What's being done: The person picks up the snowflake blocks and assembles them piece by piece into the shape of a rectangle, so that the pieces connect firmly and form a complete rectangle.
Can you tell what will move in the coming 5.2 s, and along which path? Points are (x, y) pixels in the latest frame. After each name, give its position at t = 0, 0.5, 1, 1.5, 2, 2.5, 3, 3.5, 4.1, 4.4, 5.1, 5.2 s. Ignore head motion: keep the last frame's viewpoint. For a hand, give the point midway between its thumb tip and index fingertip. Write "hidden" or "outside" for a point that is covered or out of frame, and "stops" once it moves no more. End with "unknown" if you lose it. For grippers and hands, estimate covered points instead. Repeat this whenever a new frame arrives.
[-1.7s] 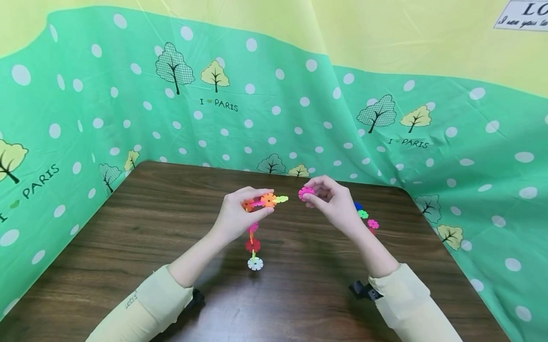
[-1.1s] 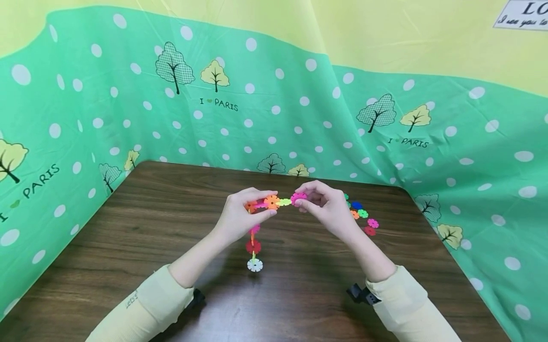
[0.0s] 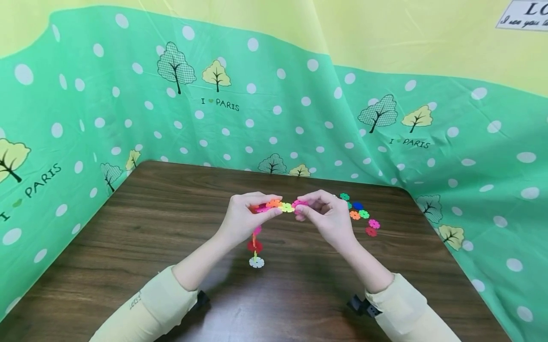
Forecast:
multicolored snowflake block chain: (257, 230) (255, 230) (256, 224) (257, 219) (258, 222) (260, 224) (261, 230) (264, 237) (267, 240) (268, 242) stops
pink snowflake block: (299, 203) (297, 202) (299, 198) (299, 200) (299, 199) (287, 190) (274, 192) (269, 201) (268, 205) stops
left hand: (288, 205) (290, 205) (287, 199) (283, 190) (289, 202) (283, 197) (275, 199) (273, 206) (275, 213) stops
right hand: (306, 206) (305, 204) (307, 199) (305, 202) (306, 200) (312, 196) (330, 192) (333, 196) (329, 203) (329, 204) stops

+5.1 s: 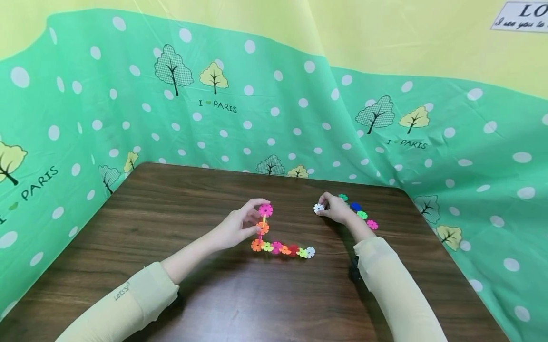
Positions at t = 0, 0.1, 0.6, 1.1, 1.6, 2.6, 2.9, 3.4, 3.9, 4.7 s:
multicolored snowflake block chain: (268, 246) (268, 246) (270, 244) (272, 241) (273, 238) (277, 237) (279, 237) (279, 237) (281, 239) (272, 240)
white snowflake block: (319, 208) (318, 208) (317, 201) (311, 194) (296, 198) (284, 202) (284, 203) (281, 203) (281, 206) (279, 212)
left hand: (273, 217) (273, 217) (274, 216) (273, 211) (275, 208) (281, 207) (282, 205) (281, 205) (282, 208) (279, 212)
right hand: (328, 209) (328, 208) (327, 201) (321, 193) (305, 196) (293, 199) (292, 200) (289, 200) (290, 203) (289, 208)

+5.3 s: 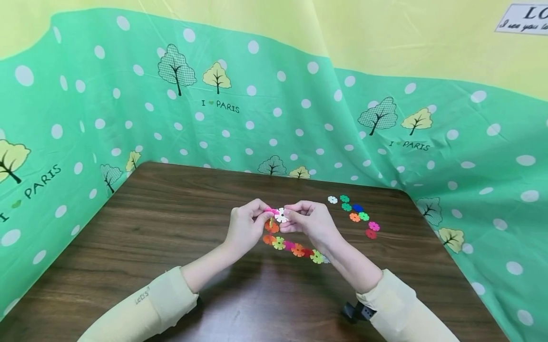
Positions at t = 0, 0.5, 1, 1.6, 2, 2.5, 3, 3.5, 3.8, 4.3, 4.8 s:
multicolored snowflake block chain: (279, 242) (274, 240) (276, 242) (278, 242) (282, 240) (278, 241) (275, 247) (269, 245) stops
pink snowflake block: (271, 212) (269, 208) (272, 210) (275, 210) (274, 210) (273, 210) (269, 209) (261, 212) (259, 211) stops
white snowflake block: (281, 215) (282, 210) (288, 214) (286, 213) (284, 214) (282, 213) (280, 212) (271, 214) (269, 213) stops
left hand: (281, 214) (278, 209) (281, 212) (284, 213) (284, 214) (281, 213) (277, 212) (269, 214) stops
right hand: (292, 212) (292, 206) (293, 208) (293, 206) (292, 206) (290, 206) (309, 194) (330, 191) (333, 194) (338, 199) (339, 203)

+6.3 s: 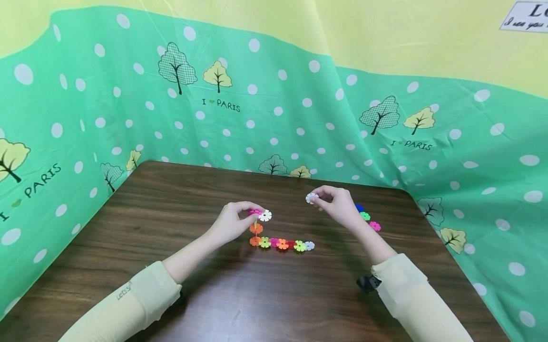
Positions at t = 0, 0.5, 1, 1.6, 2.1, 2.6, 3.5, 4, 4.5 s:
grayish-white snowflake block: (312, 198) (290, 210) (281, 219) (280, 221) (281, 218) (276, 220) stops
right hand: (319, 199) (297, 212) (287, 222) (285, 224) (292, 219) (325, 211) (349, 207) (349, 211) (349, 212)

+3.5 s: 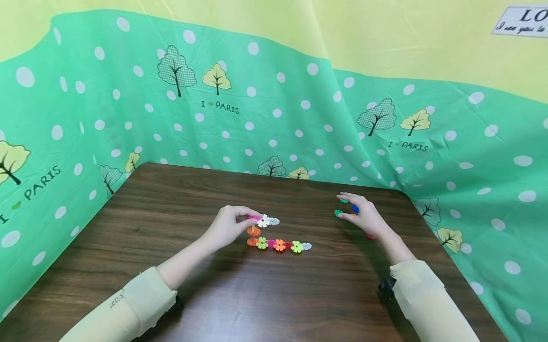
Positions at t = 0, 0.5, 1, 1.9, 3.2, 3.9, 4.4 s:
green snowflake block: (338, 213) (338, 213) (338, 213) (338, 207) (317, 203) (296, 219) (285, 224)
right hand: (348, 207) (348, 211) (347, 213) (346, 211) (323, 202) (303, 216) (293, 222)

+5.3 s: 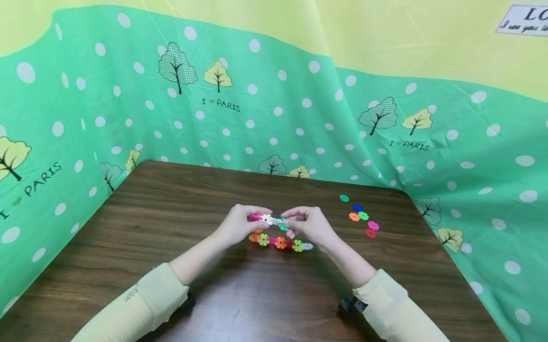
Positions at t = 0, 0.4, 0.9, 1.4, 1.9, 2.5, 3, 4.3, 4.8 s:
right hand: (290, 220) (292, 219) (302, 218) (326, 210) (350, 205) (367, 212) (372, 218) (366, 217) (359, 210)

